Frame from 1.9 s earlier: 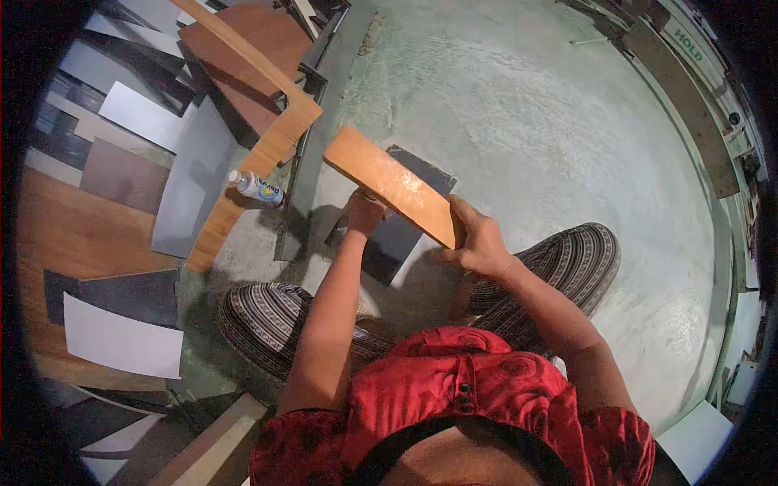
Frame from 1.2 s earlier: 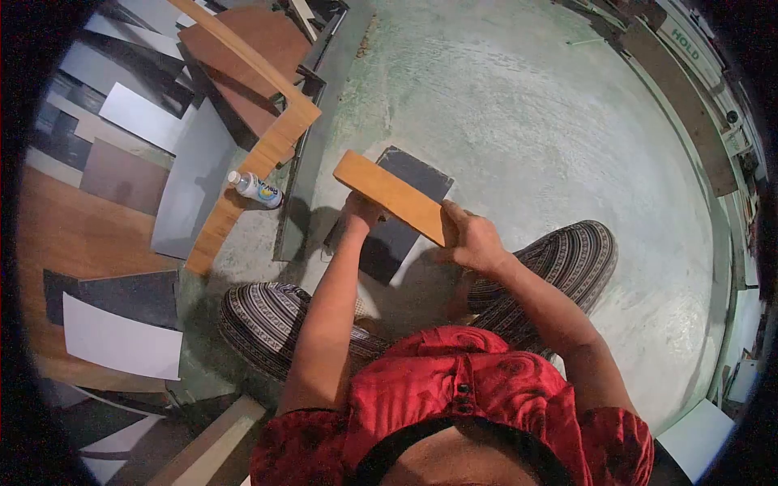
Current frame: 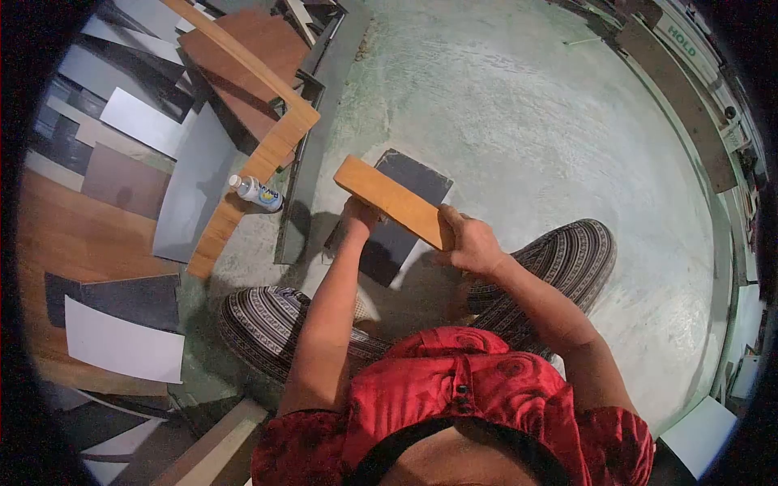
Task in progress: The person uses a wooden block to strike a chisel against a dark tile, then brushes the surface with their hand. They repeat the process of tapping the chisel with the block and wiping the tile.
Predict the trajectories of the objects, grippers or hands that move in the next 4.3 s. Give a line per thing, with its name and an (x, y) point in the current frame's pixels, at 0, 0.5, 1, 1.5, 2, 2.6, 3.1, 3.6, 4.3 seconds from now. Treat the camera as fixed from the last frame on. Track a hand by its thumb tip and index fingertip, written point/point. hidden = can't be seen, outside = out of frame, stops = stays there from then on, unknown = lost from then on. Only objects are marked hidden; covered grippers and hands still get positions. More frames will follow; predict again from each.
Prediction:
wooden block: (394, 202) (391, 201) (396, 197) (464, 183) (482, 199) (478, 190) stops
chisel with wooden handle: hidden hidden (367, 201) (371, 193) (373, 193) (387, 197) (377, 203) (405, 184) (437, 199)
left hand: (376, 195)/(375, 194) (384, 196)/(372, 192) (377, 195)/(372, 191) (388, 202)/(378, 197) (390, 198)/(380, 194) (399, 206)/(388, 197) (387, 230)/(375, 204) (346, 242)/(322, 237) (337, 248)/(335, 248)
right hand: (442, 259)/(445, 208) (438, 258)/(443, 207) (441, 259)/(447, 209) (455, 191)/(466, 192) (470, 217)/(490, 210) (394, 185)/(398, 174) (382, 205)/(381, 195) (420, 185)/(417, 177) (448, 202)/(442, 198)

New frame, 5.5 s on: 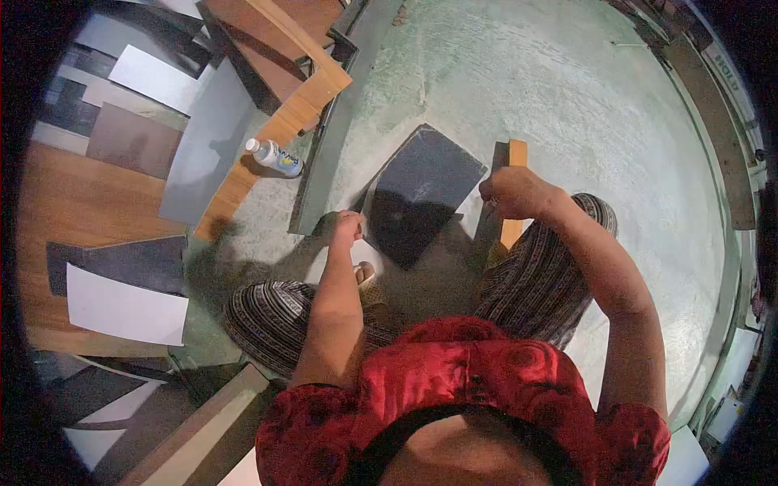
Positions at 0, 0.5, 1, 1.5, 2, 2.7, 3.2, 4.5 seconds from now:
left hand: (363, 216)/(359, 213) (357, 215)/(352, 215) (359, 212)/(358, 211) (349, 217)/(343, 213) (379, 212)/(369, 196) (372, 220)/(354, 204) (394, 213)/(377, 191) (319, 305)/(304, 310)
right hand: (499, 203)/(491, 197) (500, 204)/(492, 199) (499, 204)/(491, 200) (503, 209)/(497, 204) (504, 207)/(496, 203) (506, 207)/(497, 198) (504, 207)/(498, 201) (513, 217)/(506, 207)

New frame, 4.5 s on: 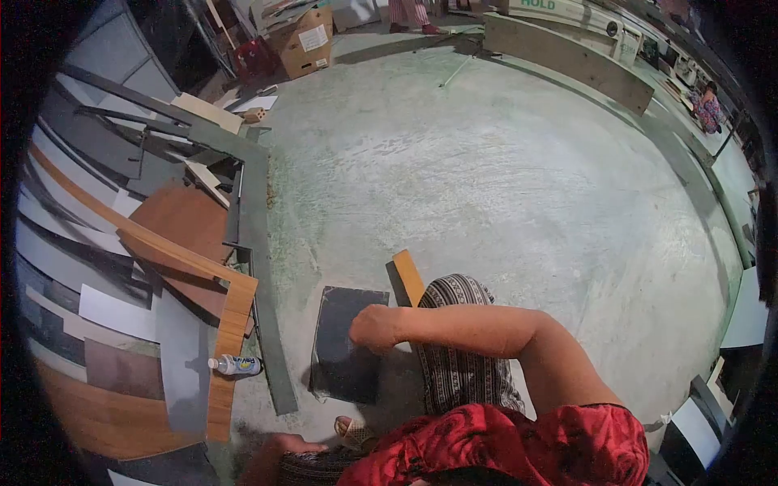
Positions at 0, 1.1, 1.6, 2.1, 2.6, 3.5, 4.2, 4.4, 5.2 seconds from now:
left hand: (315, 457)/(310, 465) (312, 451)/(299, 445) (315, 449)/(299, 451) (315, 455)/(307, 458) (315, 454)/(308, 456) (320, 453)/(307, 450) (323, 451)/(305, 451) (324, 454)/(304, 454) (322, 452)/(310, 452)

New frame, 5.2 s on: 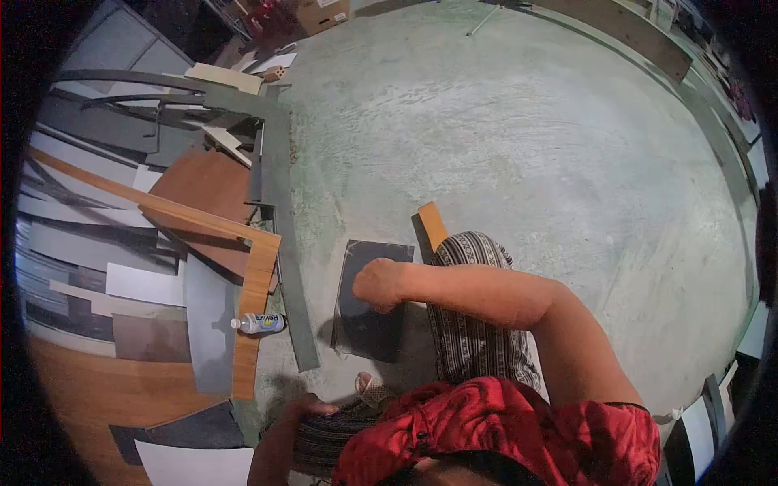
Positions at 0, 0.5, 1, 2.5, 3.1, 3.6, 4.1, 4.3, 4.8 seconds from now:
wooden block: (433, 226) (433, 226) (433, 226) hidden hidden (448, 251) (448, 248) (423, 242) (353, 279)
chisel with wooden handle: hidden hidden hidden (350, 316) (340, 291) (303, 296) (336, 290) (334, 288) (343, 286)
left hand: (335, 410)/(325, 409) (328, 410)/(315, 406) (329, 413)/(320, 411) (354, 337)/(330, 309) (354, 296)/(346, 291) (315, 287)/(315, 291) (350, 290)/(341, 284) (348, 292)/(336, 282) (359, 290)/(348, 281)
right hand: (382, 300)/(376, 295) (384, 302)/(377, 297) (385, 301)/(380, 296) (366, 308)/(360, 304) (363, 294)/(344, 271) (444, 290)/(464, 258) (446, 287)/(456, 271) (425, 279)/(430, 267) (399, 328)/(395, 285)

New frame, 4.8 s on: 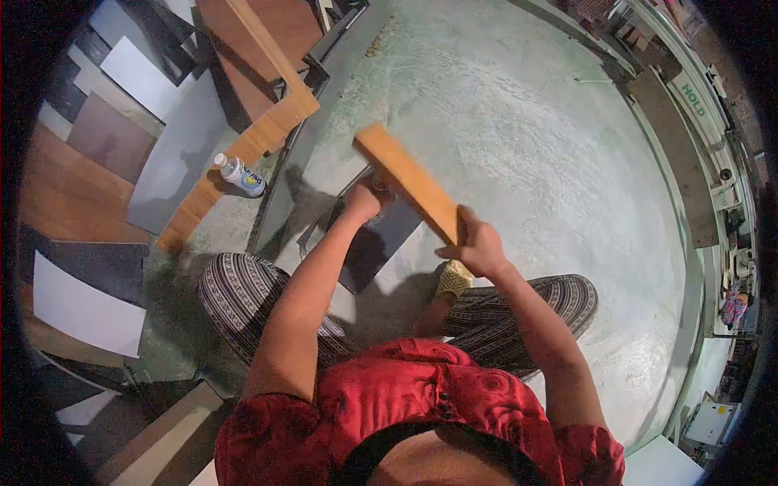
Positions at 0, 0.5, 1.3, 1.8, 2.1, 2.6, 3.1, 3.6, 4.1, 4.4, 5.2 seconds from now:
wooden block: (411, 183) (400, 188) (402, 187) (405, 181) (405, 183) (411, 181) (419, 172) (425, 175) (414, 184) (411, 190) (450, 213)
chisel with wooden handle: (379, 185) hidden hidden hidden hidden hidden (369, 183) (376, 185) (365, 187) (359, 188) (313, 270)
left hand: (394, 198)/(384, 184) (387, 193)/(385, 173) (383, 185)/(377, 173) (386, 184)/(377, 174) (389, 187)/(380, 171) (378, 175)/(378, 175) (373, 178)/(378, 176) (391, 182)/(388, 175) (388, 186)/(384, 172) (374, 178)/(372, 174) (327, 263)/(328, 272)
right hand: (441, 252)/(459, 213) (438, 261)/(452, 214) (440, 254)/(454, 209) (438, 254)/(454, 218) (438, 255)/(454, 216) (443, 255)/(458, 217) (440, 249)/(458, 209) (449, 254)/(468, 207) (448, 258)/(465, 211) (441, 257)/(458, 213) (450, 248)/(469, 229)

